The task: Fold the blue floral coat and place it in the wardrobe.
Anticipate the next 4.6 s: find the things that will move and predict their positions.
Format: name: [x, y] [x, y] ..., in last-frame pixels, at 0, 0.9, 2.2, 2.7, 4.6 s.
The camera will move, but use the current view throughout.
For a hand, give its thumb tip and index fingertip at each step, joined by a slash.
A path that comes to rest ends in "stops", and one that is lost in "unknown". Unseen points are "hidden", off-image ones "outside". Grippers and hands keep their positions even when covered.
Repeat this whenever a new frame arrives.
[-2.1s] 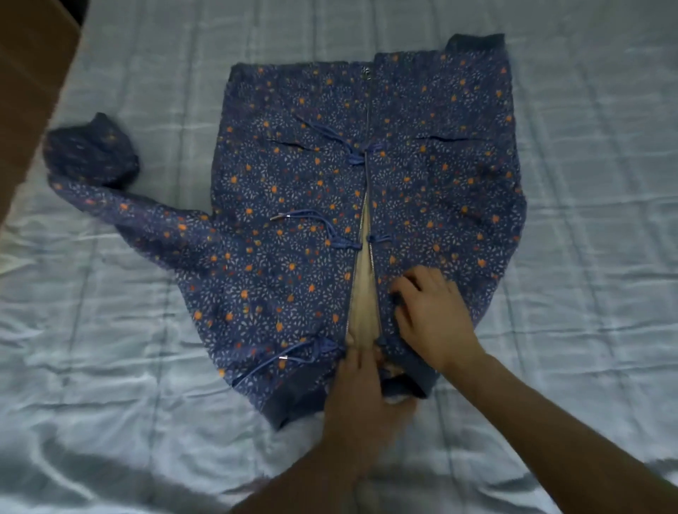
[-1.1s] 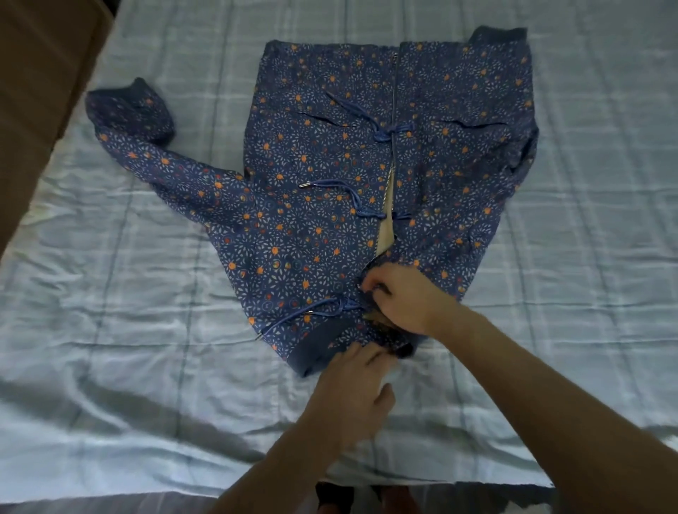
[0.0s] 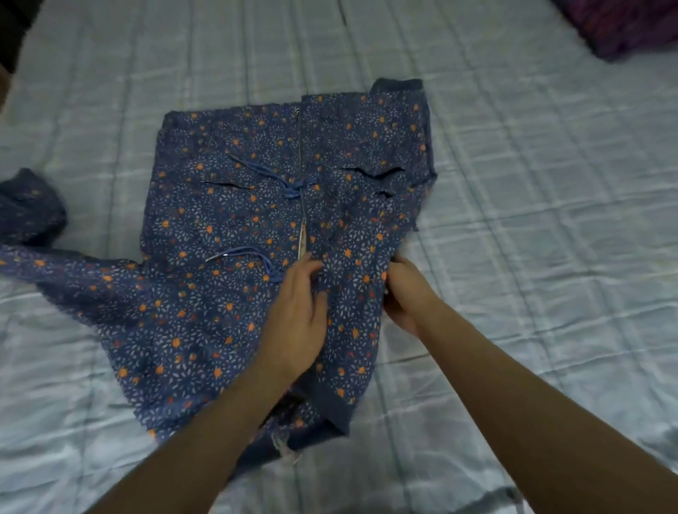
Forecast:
blue floral coat: [286, 249] [297, 235] [284, 256] [284, 269] [324, 230]
left hand: [322, 287]/[321, 261] [361, 286]/[337, 256] [332, 369]/[350, 324] [322, 434]/[359, 385] [376, 136]/[372, 111]
right hand: [367, 260]/[358, 253] [554, 163]/[526, 167] [408, 320]/[411, 328] [415, 354]/[452, 352] [492, 206]/[483, 179]

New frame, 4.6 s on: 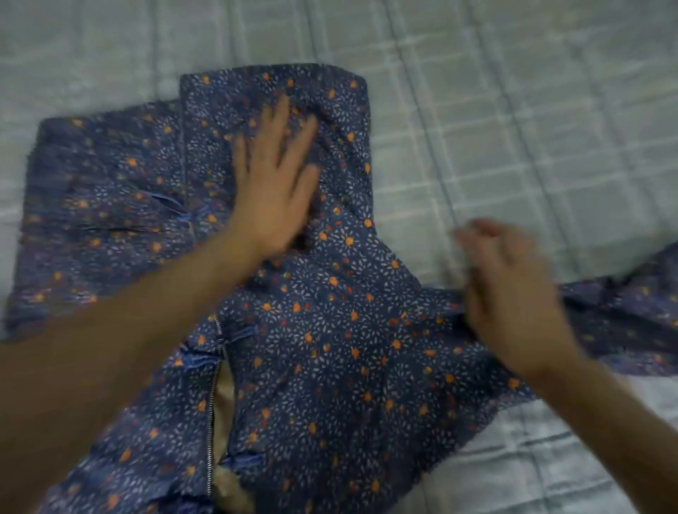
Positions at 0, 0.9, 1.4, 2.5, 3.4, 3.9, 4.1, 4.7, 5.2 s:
blue floral coat: [238, 307] [198, 340] [218, 314] [283, 308] [159, 365] [138, 366] [155, 352] [50, 367] outside
left hand: [311, 165]/[306, 121] outside/[320, 454] [295, 397]/[278, 338] [443, 365]/[425, 287] outside outside outside outside outside
right hand: [477, 274]/[467, 230] [292, 312]/[295, 257] [539, 337]/[552, 302] outside [207, 472]/[247, 375] [299, 413]/[317, 345] [177, 466]/[128, 416] [37, 444]/[18, 425] outside

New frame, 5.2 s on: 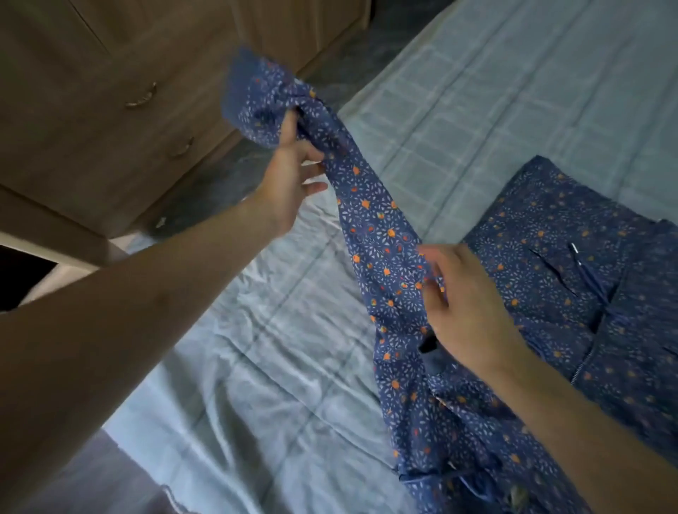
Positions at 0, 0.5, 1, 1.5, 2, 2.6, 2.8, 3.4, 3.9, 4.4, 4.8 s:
blue floral coat: [546, 344] [544, 381] [559, 350] [559, 327] [565, 342] outside [672, 476] [611, 416] [587, 402] [585, 398] [617, 418]
left hand: [319, 158]/[303, 106] [319, 189]/[322, 192] [335, 205]/[338, 196] [321, 147]/[315, 142] [288, 105]/[285, 88] [541, 373]/[604, 362] [445, 361]/[468, 307] [482, 438]/[475, 392] [482, 402]/[502, 373] [471, 396]/[493, 367] [409, 504]/[445, 463]
right hand: [426, 281]/[418, 247] [369, 143]/[365, 153] [384, 281]/[394, 245] [384, 271]/[391, 235] [384, 270]/[389, 236] [615, 309]/[595, 306] outside outside [632, 501]/[646, 463] [623, 494]/[652, 459] outside

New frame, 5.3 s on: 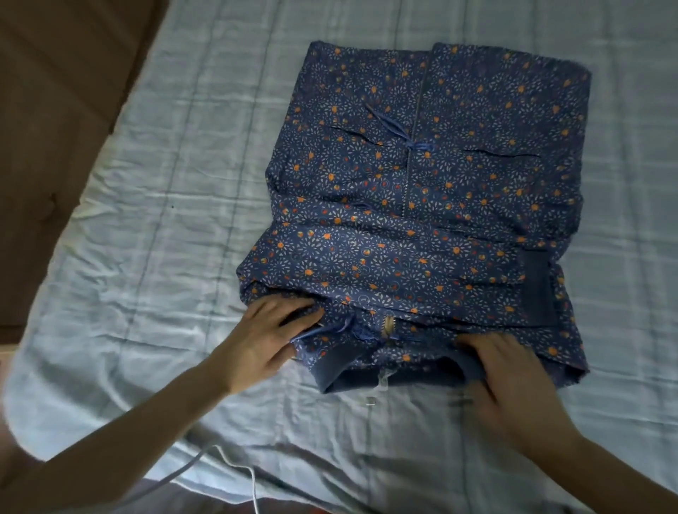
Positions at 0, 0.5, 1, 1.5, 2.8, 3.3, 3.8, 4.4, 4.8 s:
blue floral coat: [418, 223] [421, 193] [422, 186] [422, 186] [416, 281] [416, 246] [416, 240] [416, 241] [420, 237]
left hand: [294, 345]/[317, 310] [334, 241]/[327, 243] [316, 285]/[352, 259] [289, 292]/[336, 235] [266, 332]/[289, 343] [299, 224]/[308, 216] [352, 250]/[353, 217] [353, 246]/[354, 212] [373, 237]/[380, 201]
right hand: [469, 378]/[460, 347] [483, 285]/[484, 269] [490, 299]/[482, 280] [518, 347]/[501, 285] unknown

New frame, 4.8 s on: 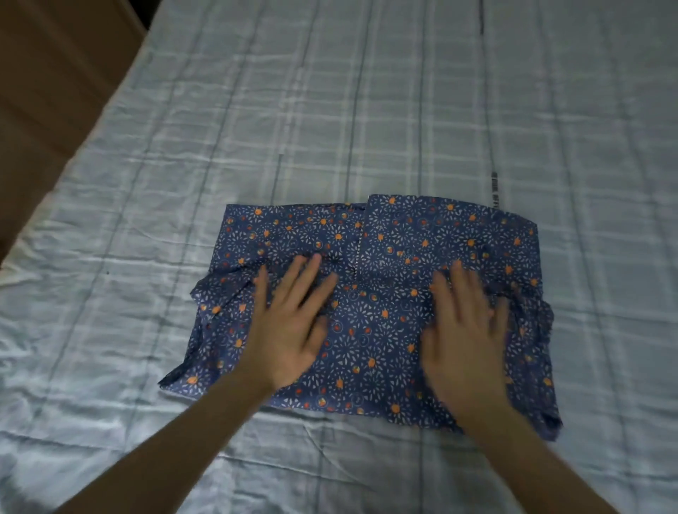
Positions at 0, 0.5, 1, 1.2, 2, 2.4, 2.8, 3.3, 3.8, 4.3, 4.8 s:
blue floral coat: [373, 316] [370, 320] [369, 323] [372, 320] [377, 398] [382, 325] [375, 321] [374, 327] [362, 321] [390, 327] [372, 325]
left hand: [323, 316]/[331, 276] [284, 338]/[283, 295] [257, 413]/[273, 357] [208, 419]/[247, 356] [208, 421]/[235, 414] [255, 279]/[273, 238] [304, 318]/[303, 272] [279, 320]/[284, 281] [372, 279]/[377, 256] [378, 304]/[372, 283] [370, 303]/[379, 292]
right hand: [431, 327]/[443, 276] [464, 345]/[479, 307] [467, 422]/[467, 361] [498, 480]/[467, 381] [547, 469]/[506, 466] [506, 289]/[507, 252] [428, 312]/[443, 279] [470, 332]/[484, 295] [471, 329]/[484, 290] [407, 403]/[418, 416] [381, 363]/[404, 349]

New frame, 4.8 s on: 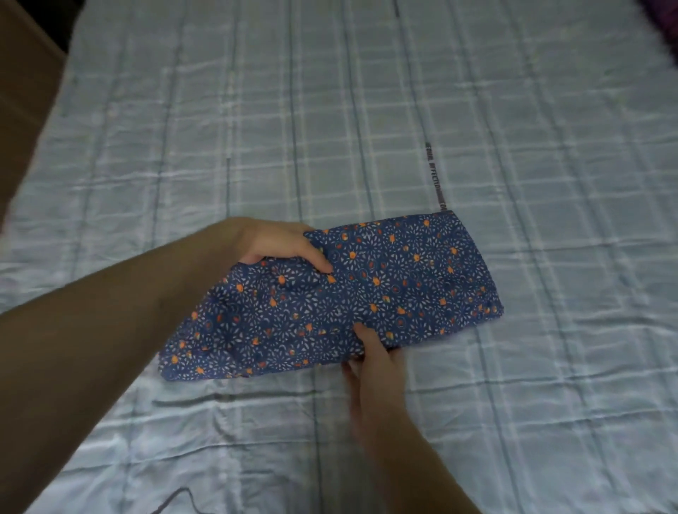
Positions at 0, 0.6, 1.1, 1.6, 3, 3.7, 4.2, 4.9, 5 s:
blue floral coat: [337, 297] [299, 55] [303, 292] [304, 287] [309, 280] outside hidden hidden hidden
left hand: [331, 276]/[339, 267] [235, 32]/outside [284, 354]/[263, 336] [308, 279]/[303, 241] [291, 377]/[294, 331] unknown
right hand: [350, 328]/[370, 312] outside [349, 360]/[345, 332] [316, 271]/[316, 232] [354, 379]/[337, 323] outside unknown

